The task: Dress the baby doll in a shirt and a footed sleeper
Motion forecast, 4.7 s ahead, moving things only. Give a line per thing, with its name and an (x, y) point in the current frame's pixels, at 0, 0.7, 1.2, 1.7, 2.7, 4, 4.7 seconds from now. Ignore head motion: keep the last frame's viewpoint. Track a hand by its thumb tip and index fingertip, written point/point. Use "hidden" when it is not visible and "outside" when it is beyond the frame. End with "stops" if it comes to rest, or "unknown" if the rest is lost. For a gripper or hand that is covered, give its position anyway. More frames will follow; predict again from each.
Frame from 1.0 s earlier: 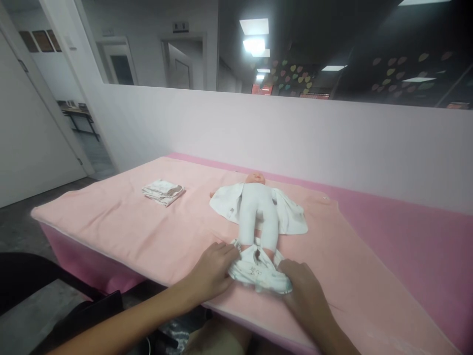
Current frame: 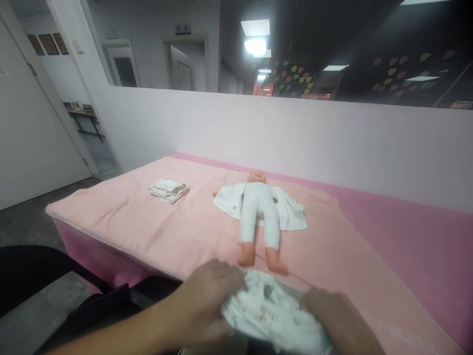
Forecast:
white patterned baby pants: (271, 313) (275, 192) (271, 192) (275, 202) (283, 246) (289, 201) (298, 203)
left hand: (247, 313)/(244, 304) (265, 137)/(257, 136) (269, 141)/(249, 143) (282, 150)/(267, 151) (300, 136)/(292, 140) (335, 119)/(322, 111) (291, 102)/(297, 119)
right hand: (299, 320)/(300, 315) (317, 144)/(331, 147) unknown

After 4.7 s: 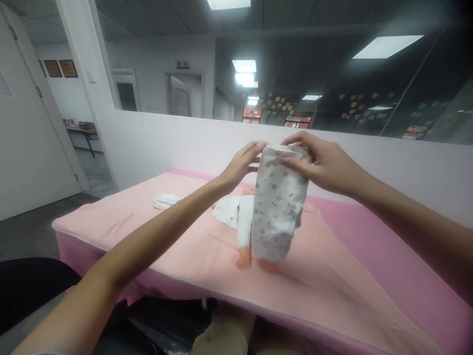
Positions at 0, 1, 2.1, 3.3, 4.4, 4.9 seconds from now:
white patterned baby pants: (278, 204) (278, 210) (282, 202) (237, 256) (146, 231) (142, 231)
left hand: (269, 145)/(274, 152) (281, 159)/(279, 165) (249, 253)/(259, 242) (249, 224)/(251, 234) (142, 219)/(141, 218) unknown

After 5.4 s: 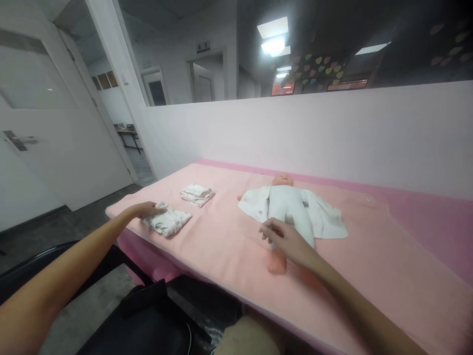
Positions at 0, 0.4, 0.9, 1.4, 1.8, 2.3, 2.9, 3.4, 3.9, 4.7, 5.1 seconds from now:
baby doll: (287, 205) (287, 205) (284, 202) (282, 201) (283, 200) (293, 201) (297, 202) (295, 202) stops
white patterned baby shirt: (313, 209) (313, 209) (306, 204) (302, 203) (302, 206) (279, 209) (280, 210) (277, 209) (273, 208) (294, 215) (293, 218)
left hand: (170, 211)/(160, 210) (206, 199)/(203, 193) (267, 198)/(265, 190) (262, 197)/(264, 191) (262, 196)/(262, 189) (261, 193)/(261, 192) (259, 192)/(260, 195) (263, 193)/(261, 184) (262, 191)/(259, 179) (305, 203)/(304, 194) (310, 204)/(310, 201)
right hand: (262, 227)/(263, 234) (280, 208)/(278, 201) (268, 198)/(269, 190) (267, 200)/(265, 189) (269, 195)/(272, 185) (286, 190)/(290, 180) (294, 189)/(292, 178) (289, 190)/(288, 180) (281, 188)/(280, 182) (306, 202)/(302, 194) (309, 202)/(306, 200)

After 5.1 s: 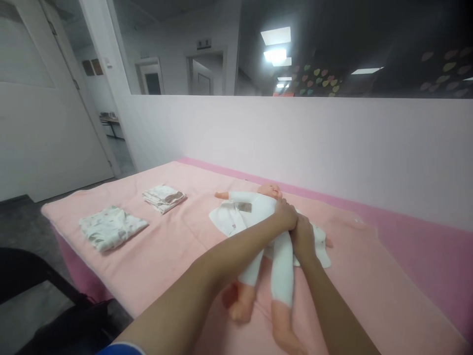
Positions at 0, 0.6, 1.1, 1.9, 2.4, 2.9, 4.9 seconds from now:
baby doll: (270, 219) (265, 221) (261, 220) (253, 217) (252, 218) (253, 220) outside
white patterned baby shirt: (272, 237) (285, 235) (286, 237) (282, 236) (281, 237) (284, 238) (266, 229)
left hand: (291, 222)/(292, 218) (284, 220)/(280, 209) (281, 216)/(277, 206) (272, 208)/(267, 201) (270, 208)/(267, 199) (267, 210)/(273, 201) (428, 278)/(411, 259)
right hand: (290, 221)/(287, 218) (298, 225)/(291, 213) (300, 226)/(293, 216) (300, 226)/(296, 219) (292, 223)/(299, 210) (298, 213)/(297, 206) unknown

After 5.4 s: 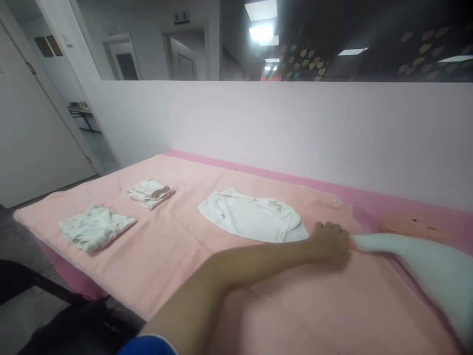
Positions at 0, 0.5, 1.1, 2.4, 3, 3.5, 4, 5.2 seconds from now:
white patterned baby shirt: (253, 217) (254, 217) (249, 228) (250, 282) (249, 276) (249, 275) (248, 269) (246, 276)
left hand: (354, 256)/(346, 243) (216, 231)/(218, 224) (203, 244)/(202, 246) (167, 268)/(160, 268) outside/(220, 349) (200, 225)/(199, 213) (197, 216)/(188, 217) (228, 225)/(234, 226)

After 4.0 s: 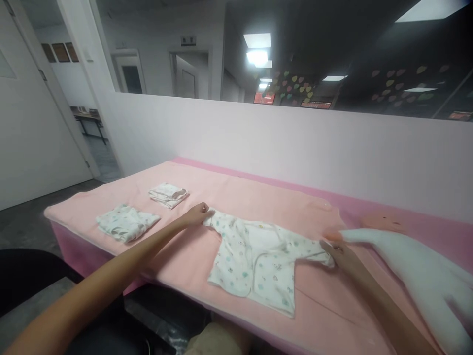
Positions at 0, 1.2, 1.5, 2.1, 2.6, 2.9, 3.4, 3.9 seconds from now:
white patterned baby shirt: (256, 261) (254, 267) (254, 268) stops
left hand: (216, 212)/(207, 214) (242, 220)/(246, 221) (243, 218)/(248, 216) (249, 217)/(251, 214) (250, 222)/(253, 221) (248, 221)/(252, 221) (251, 218)/(255, 216) (249, 219)/(252, 217)
right hand: (320, 243)/(331, 258) (272, 231)/(269, 233) (275, 241)/(268, 237) (269, 231)/(268, 228) (260, 243)/(256, 235) (259, 245)/(254, 232) (256, 245)/(253, 236) (260, 235)/(256, 231)

